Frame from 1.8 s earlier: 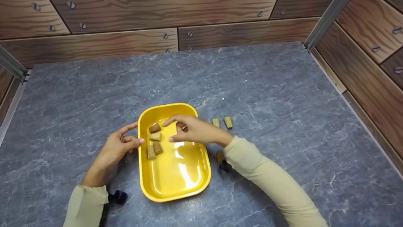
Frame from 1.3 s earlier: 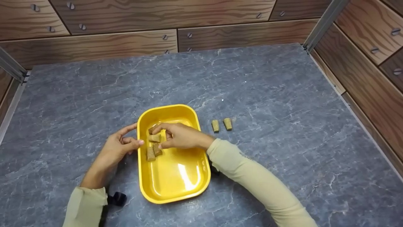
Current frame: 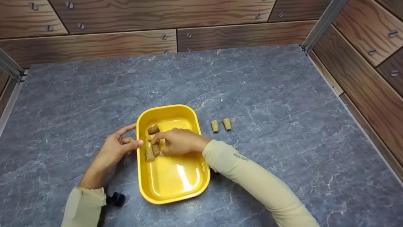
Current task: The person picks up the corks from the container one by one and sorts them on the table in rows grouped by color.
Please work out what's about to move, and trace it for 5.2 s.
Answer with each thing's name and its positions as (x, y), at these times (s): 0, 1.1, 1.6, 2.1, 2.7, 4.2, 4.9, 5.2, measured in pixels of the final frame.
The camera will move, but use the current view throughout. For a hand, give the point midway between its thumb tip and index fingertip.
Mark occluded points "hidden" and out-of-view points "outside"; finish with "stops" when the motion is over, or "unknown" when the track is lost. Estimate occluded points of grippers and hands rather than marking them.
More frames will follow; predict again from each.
dark brown cork: (156, 150) (170, 145) (211, 121) (246, 122) (250, 144) (252, 150) stops
right hand: (164, 151) (178, 146) (218, 126) (252, 126) (254, 147) (252, 139) (191, 135) (173, 138)

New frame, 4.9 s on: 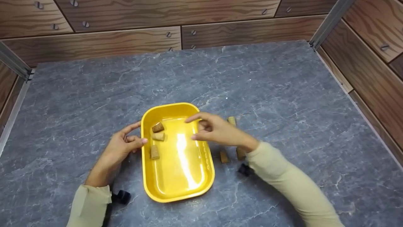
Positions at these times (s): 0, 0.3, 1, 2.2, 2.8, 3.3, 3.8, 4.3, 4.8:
light tan cork: (155, 153) (155, 153) (155, 153) (160, 160) (161, 161) (163, 160) (162, 157) (171, 147) (208, 119)
right hand: (195, 133) (178, 136) (165, 150) (169, 160) (172, 161) (172, 162) (171, 158) (179, 149) (215, 125)

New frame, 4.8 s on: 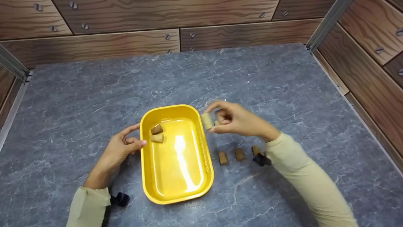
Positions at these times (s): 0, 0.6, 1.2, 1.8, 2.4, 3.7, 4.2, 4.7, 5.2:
light tan cork: (207, 121) (245, 116) (248, 121) (247, 122) hidden (246, 121) stops
right hand: (214, 127) (250, 121) (253, 126) (253, 123) (232, 116) (166, 140) (166, 142) (164, 147) (163, 145)

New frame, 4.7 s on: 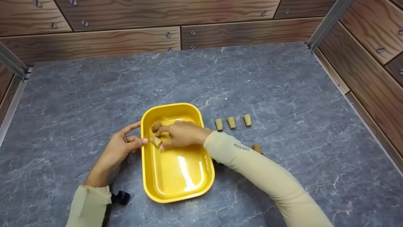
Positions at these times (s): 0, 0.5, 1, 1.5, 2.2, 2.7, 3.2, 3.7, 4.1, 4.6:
light tan cork: (156, 142) (156, 142) (159, 146) (158, 148) (159, 153) (157, 159) (155, 162) (163, 150) (187, 129) (249, 96)
right hand: (165, 145) (164, 143) (169, 145) (168, 147) (165, 151) (167, 160) (164, 165) (172, 152) (194, 134) (253, 105)

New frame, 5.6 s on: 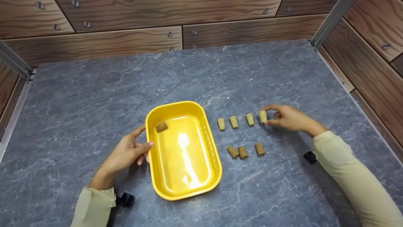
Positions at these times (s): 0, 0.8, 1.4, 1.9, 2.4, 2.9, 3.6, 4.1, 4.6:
right hand: (267, 120) (267, 120) (251, 108) (214, 107) (182, 118) (172, 127) (173, 130) (169, 132) (172, 128)

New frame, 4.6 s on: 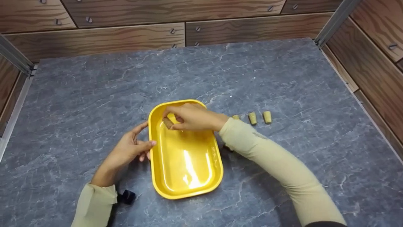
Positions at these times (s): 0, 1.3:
dark brown cork: (168, 123) (272, 123)
right hand: (174, 126) (276, 128)

